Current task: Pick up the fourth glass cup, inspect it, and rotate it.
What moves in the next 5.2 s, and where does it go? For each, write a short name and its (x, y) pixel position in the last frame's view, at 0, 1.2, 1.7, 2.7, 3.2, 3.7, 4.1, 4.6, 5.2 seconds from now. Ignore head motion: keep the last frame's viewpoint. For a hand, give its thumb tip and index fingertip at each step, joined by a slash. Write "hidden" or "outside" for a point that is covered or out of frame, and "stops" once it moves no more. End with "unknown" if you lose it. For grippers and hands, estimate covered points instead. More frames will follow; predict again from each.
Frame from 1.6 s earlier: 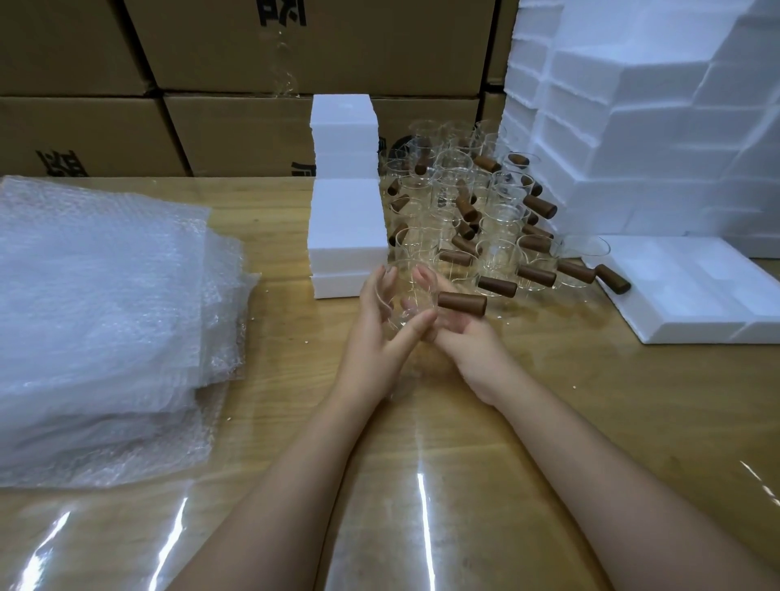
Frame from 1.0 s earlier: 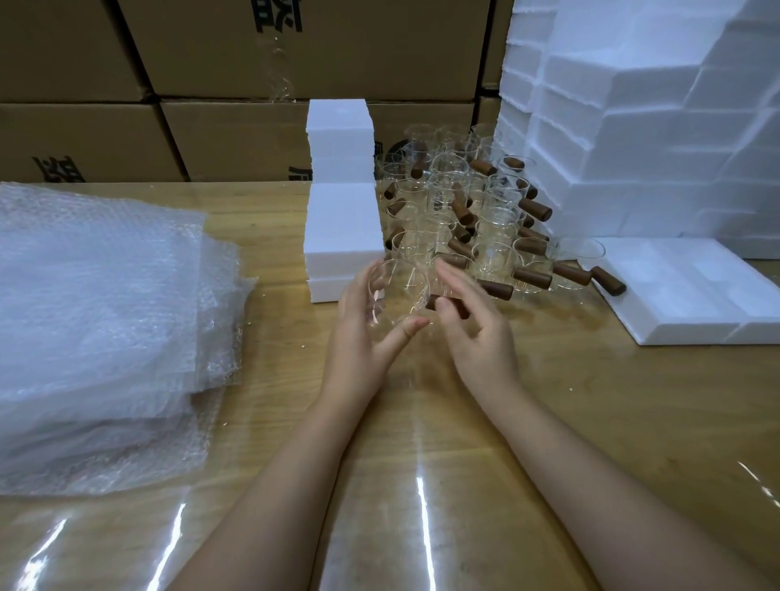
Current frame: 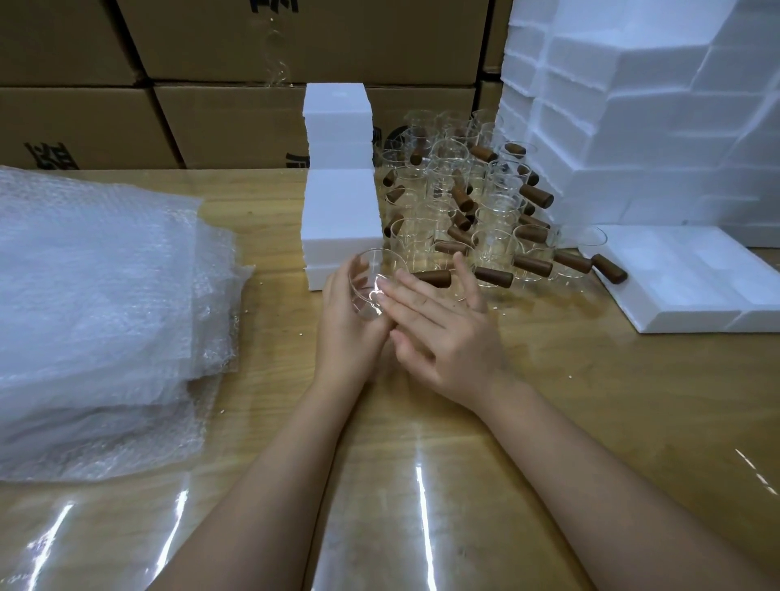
glass cup with wooden handle: (380, 286) (397, 308) (414, 302) (395, 297) (383, 299) (379, 300) (413, 316) (421, 303) (393, 283)
left hand: (392, 300)/(367, 260) (415, 293)/(394, 288) (418, 297)/(404, 265) (397, 285)/(389, 260) (388, 291)/(397, 272) (350, 268)/(388, 280) (429, 320)/(417, 278) (438, 348)/(422, 265) (368, 275)/(404, 279)
right hand: (396, 314)/(382, 286) (391, 326)/(404, 265) (426, 291)/(429, 260) (421, 318)/(419, 269) (425, 313)/(400, 265) (405, 313)/(417, 263) (452, 280)/(428, 312) (464, 272)/(453, 296) (460, 277)/(444, 250)

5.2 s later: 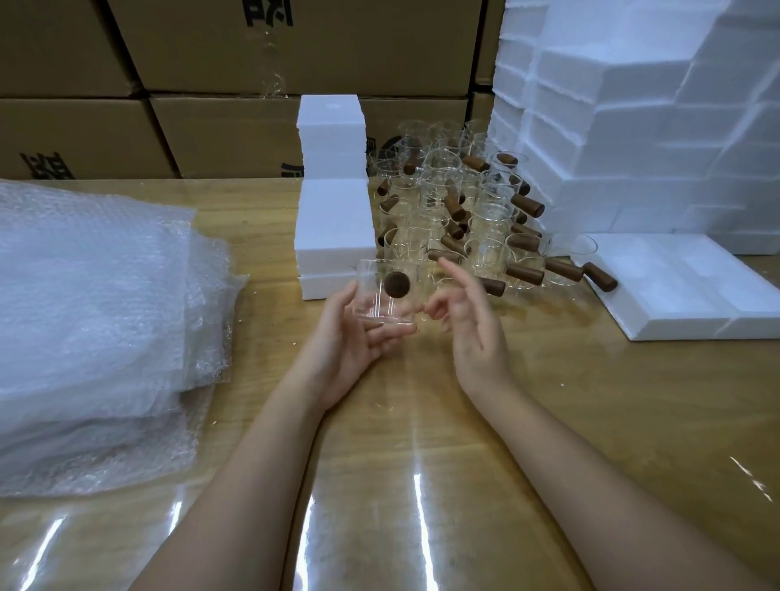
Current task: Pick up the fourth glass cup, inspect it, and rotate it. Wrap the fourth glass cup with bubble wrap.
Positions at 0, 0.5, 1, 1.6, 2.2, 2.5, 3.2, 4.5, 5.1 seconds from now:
glass cup with wooden handle: (386, 292) (436, 286) (406, 274) (380, 308) (401, 327) (402, 329) stops
bubble wrap sheet: (93, 296) (93, 296) (93, 296) (93, 296) (93, 296) (93, 296) (70, 287) (343, 300) (407, 305)
left hand: (361, 284)/(397, 289) (405, 311)/(405, 308) (378, 288)/(414, 297) (400, 305)/(391, 286) (411, 352)/(396, 293) (413, 352)/(392, 291) (234, 260)/(217, 240) (331, 253)/(349, 236) (318, 259)/(317, 231)
right hand: (451, 287)/(436, 260) (429, 294)/(451, 266) (427, 300)/(430, 252) (388, 329)/(392, 294) (438, 302)/(437, 319) (442, 302)/(439, 316) (440, 304)/(435, 323) (476, 222)/(434, 194) (456, 260)/(437, 261)

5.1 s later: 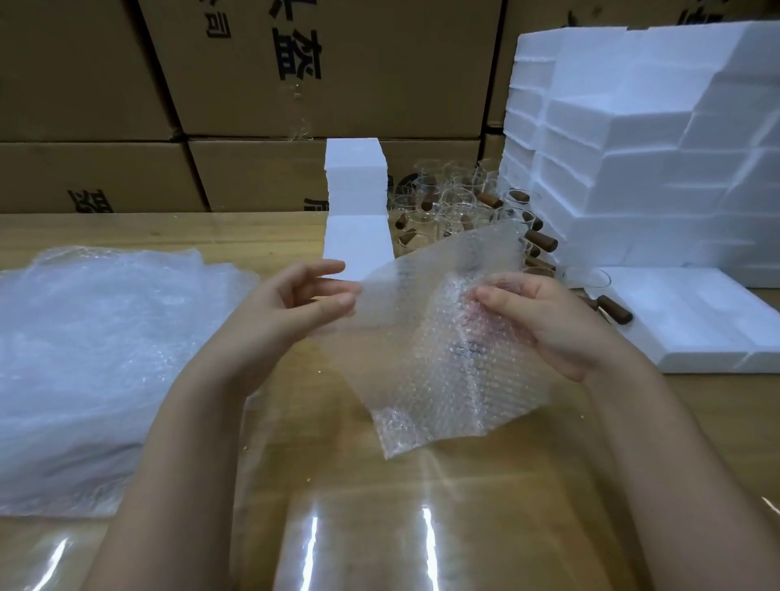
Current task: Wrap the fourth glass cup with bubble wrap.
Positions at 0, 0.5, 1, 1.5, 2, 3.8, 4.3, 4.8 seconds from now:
bubble wrap sheet: (436, 339) (439, 303) (424, 272) (425, 311) (410, 349) (422, 304) (446, 290) (446, 304)
left hand: (351, 294)/(348, 268) (370, 301)/(369, 291) (340, 284)/(355, 284) (323, 293)/(336, 272) (420, 271)/(403, 301) (540, 315)/(538, 317) (554, 317)/(554, 313) (396, 270)/(402, 258)
right hand: (478, 296)/(460, 296) (496, 269)/(481, 277) (509, 259)/(495, 264) (503, 259)/(503, 235) (411, 307)/(419, 259) unknown

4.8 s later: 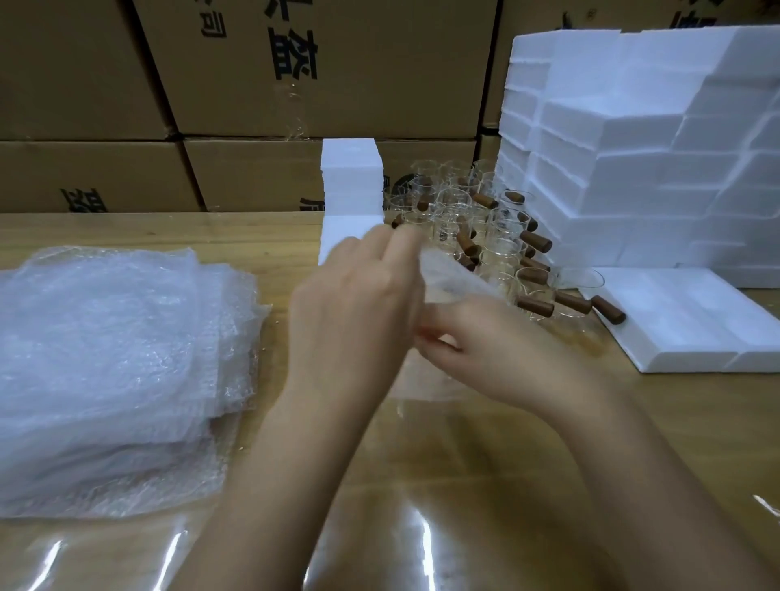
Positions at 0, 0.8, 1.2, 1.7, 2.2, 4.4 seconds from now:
glass cup with wooden handle: hidden hidden hidden (421, 360) (507, 276) (484, 301)
bubble wrap sheet: (441, 305) (441, 308) (448, 288) (328, 273) (350, 283) (478, 255)
left hand: (391, 271)/(398, 259) (532, 464)/(547, 387) (389, 307)/(404, 305) (268, 263)/(292, 267) (276, 266)/(313, 272) (452, 328)/(425, 334)
right hand: (404, 330)/(393, 334) (515, 250)/(538, 285) (475, 253)/(469, 283) (460, 336)/(444, 327) (557, 287)/(548, 289) (449, 304)/(456, 291)

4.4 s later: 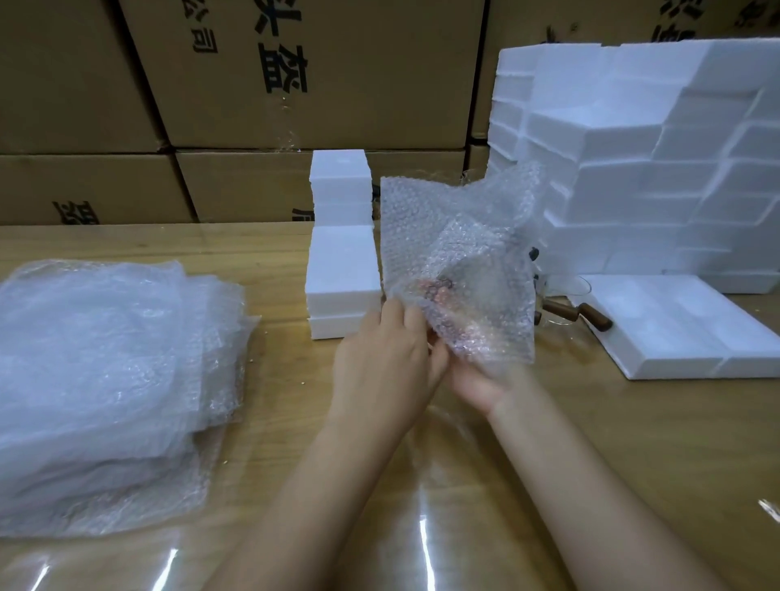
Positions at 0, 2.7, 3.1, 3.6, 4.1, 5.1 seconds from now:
glass cup with wooden handle: (469, 311) (377, 359) (348, 341) (385, 352) (377, 365) (378, 371)
bubble wrap sheet: (461, 266) (417, 330) (384, 301) (401, 321) (377, 349) (380, 363)
left hand: (436, 339)/(409, 345) (353, 315)/(384, 301) (331, 312)/(352, 286) (401, 376)/(384, 321) (382, 354)/(376, 340) (377, 336)/(379, 355)
right hand: (433, 314)/(440, 301) (414, 329)/(406, 340) (430, 364)/(440, 366) (409, 328)/(405, 318) (393, 350)/(387, 344) (363, 383)/(383, 390)

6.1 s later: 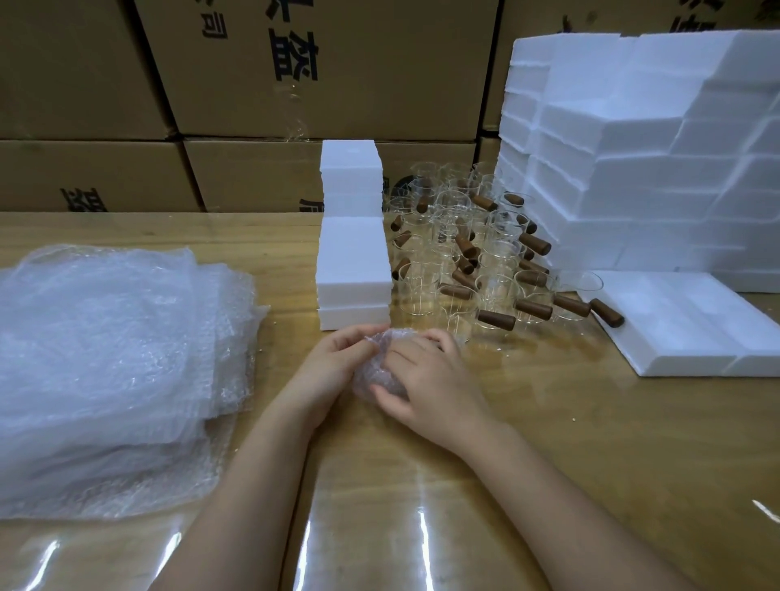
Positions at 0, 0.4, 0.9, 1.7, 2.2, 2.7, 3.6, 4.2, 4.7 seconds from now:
bubble wrap sheet: (384, 363) (389, 362) (392, 362) (394, 354) (397, 361) (390, 361) (391, 358) (396, 358) (402, 363)
left hand: (380, 345)/(394, 331) (383, 342)/(386, 333) (375, 341)/(379, 353) (399, 353)/(379, 373) (400, 385)/(380, 385) (403, 381)/(384, 359) (414, 378)/(395, 382) (416, 378)/(385, 319) (407, 378)/(387, 327)
right hand: (377, 384)/(390, 374) (380, 372)/(385, 356) (372, 377)/(391, 371) (378, 379)/(393, 377) (390, 386)/(389, 348) (388, 378)/(388, 360) (396, 383)/(407, 378) (401, 391)/(399, 343) (440, 341)/(436, 343)

